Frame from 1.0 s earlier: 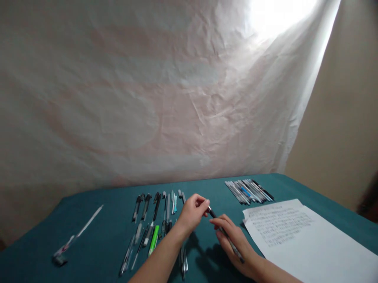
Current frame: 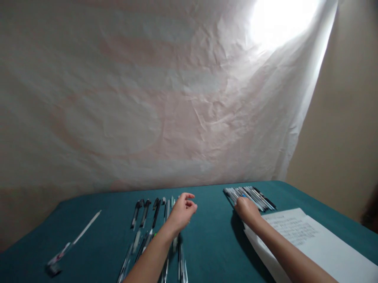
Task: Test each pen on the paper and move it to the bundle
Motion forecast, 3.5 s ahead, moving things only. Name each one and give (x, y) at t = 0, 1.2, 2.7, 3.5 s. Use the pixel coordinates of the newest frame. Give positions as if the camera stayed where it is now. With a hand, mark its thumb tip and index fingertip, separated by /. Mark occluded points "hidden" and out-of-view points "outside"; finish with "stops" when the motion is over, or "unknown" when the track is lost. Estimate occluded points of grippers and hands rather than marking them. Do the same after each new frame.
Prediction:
clear pen barrel: (185, 267) (172, 249) (195, 254) (207, 246)
black ink refill: hidden (182, 248) (206, 229) (196, 208)
left hand: (197, 206)/(195, 198) (175, 239)/(178, 240) (202, 237)/(202, 241) (197, 204)/(198, 202)
right hand: (238, 204)/(238, 208) outside (212, 234)/(210, 226) (205, 238)/(202, 237)

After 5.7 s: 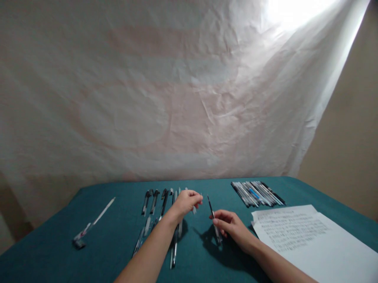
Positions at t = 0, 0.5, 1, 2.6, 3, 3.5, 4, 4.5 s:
frosted pen grip section: (200, 197) (201, 193) (203, 196) hidden (198, 191) (201, 193) (203, 196) (209, 202)

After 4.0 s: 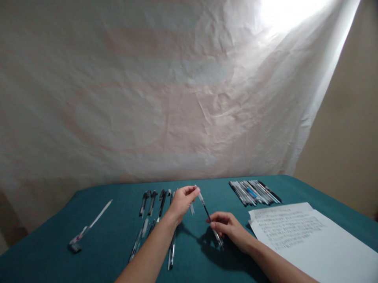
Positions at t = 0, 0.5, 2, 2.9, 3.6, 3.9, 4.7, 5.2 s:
clear pen barrel: (216, 233) (217, 229) (214, 210) (215, 211) (215, 212) (214, 211) stops
frosted pen grip section: (200, 197) (206, 202) stops
left hand: (200, 189)/(200, 190) (208, 196)/(207, 196) (206, 195)/(204, 196) (205, 196)/(205, 197) stops
right hand: (211, 225)/(208, 224) (213, 221)/(210, 221) (215, 210)/(216, 216) (214, 213)/(216, 214) (213, 212)/(214, 214) (215, 209)/(212, 217) stops

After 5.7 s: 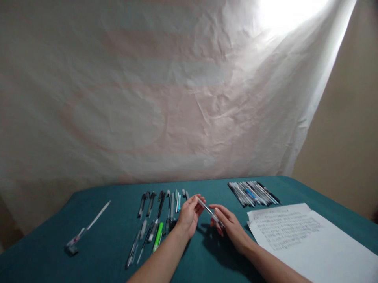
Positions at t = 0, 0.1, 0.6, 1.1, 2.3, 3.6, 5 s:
clear pen barrel: (214, 216) (213, 214) (217, 213) (217, 218) (257, 208) (317, 230) (320, 230)
frosted pen grip section: (201, 204) (199, 204) (204, 207) (206, 209) hidden (288, 225) (298, 235)
left hand: (198, 199)/(199, 196) (195, 200)/(196, 197) (200, 204)/(201, 202) (202, 205)/(203, 203) (249, 258)/(258, 249) unknown
right hand: (216, 210)/(210, 211) (221, 206)/(209, 208) (225, 206)/(215, 211) (222, 211)/(212, 221) (256, 211)/(252, 208) (297, 222)/(289, 222) (298, 230)/(301, 237)

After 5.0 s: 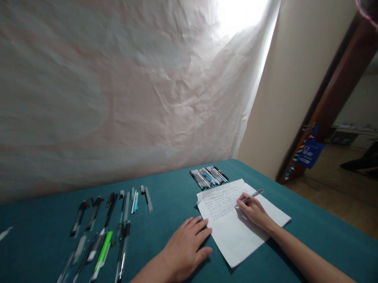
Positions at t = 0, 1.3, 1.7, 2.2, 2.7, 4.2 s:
clear pen barrel: (251, 197) (210, 222) (198, 216) (186, 205) (189, 180) (190, 184)
frosted pen grip section: (239, 205) (199, 204) (191, 197) (181, 192) (184, 173) hidden
translucent gray pen barrel: (148, 200) (148, 200) (148, 200) (148, 200) (148, 200) (155, 195)
right hand: (239, 201)/(240, 206) (200, 208)/(197, 207) (190, 207)/(190, 208) (190, 197)/(185, 190) (187, 179)/(189, 180) (157, 203)/(154, 199)

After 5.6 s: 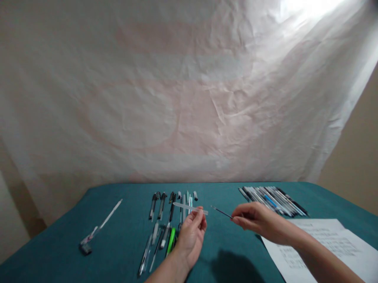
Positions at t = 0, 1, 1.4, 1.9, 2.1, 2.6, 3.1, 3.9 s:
translucent gray pen barrel: (190, 208) (205, 223) (204, 223) (202, 225) (201, 225) (203, 226) (203, 225) (206, 225)
thin ink refill: (223, 213) (222, 223) (206, 223) (205, 225) (204, 225) (205, 226) stops
small black pen tip: (196, 199) (196, 199) (196, 199) (194, 199) (201, 207) (226, 227) stops
left hand: (202, 213)/(201, 209) (217, 224)/(216, 221) (213, 224)/(211, 220) (214, 226)/(212, 223) (214, 225)/(212, 223) (215, 228)/(214, 225) (217, 227)/(216, 224) (220, 229)/(218, 225)
right hand: (234, 221)/(235, 228) (228, 222)/(229, 228) (216, 199)/(216, 205) (196, 201)/(196, 202) (203, 206)/(203, 207) (227, 228)/(227, 228) (226, 232)/(225, 232) (228, 232)/(225, 231)

